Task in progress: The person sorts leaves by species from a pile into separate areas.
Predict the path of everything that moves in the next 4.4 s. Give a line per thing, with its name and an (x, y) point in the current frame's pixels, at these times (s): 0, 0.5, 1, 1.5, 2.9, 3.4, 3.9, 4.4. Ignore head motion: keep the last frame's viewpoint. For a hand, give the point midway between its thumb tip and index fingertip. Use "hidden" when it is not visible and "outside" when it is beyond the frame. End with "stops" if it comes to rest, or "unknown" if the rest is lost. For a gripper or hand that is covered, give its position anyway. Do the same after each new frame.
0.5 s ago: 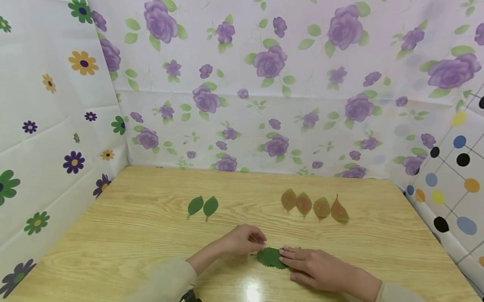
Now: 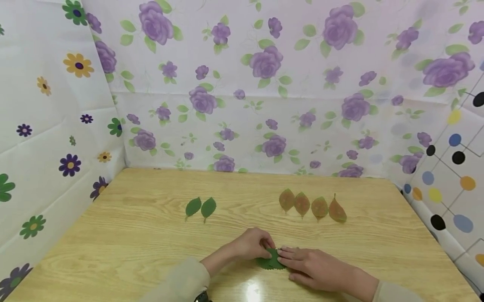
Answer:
green leaf: (270, 258) (267, 255) (254, 231) (225, 207) (221, 208) stops
green leaf: hidden hidden (281, 261) (281, 260) (282, 234) (252, 216) (235, 207) (233, 208)
left hand: (269, 251) (266, 245) (248, 222) (221, 201) (216, 203) stops

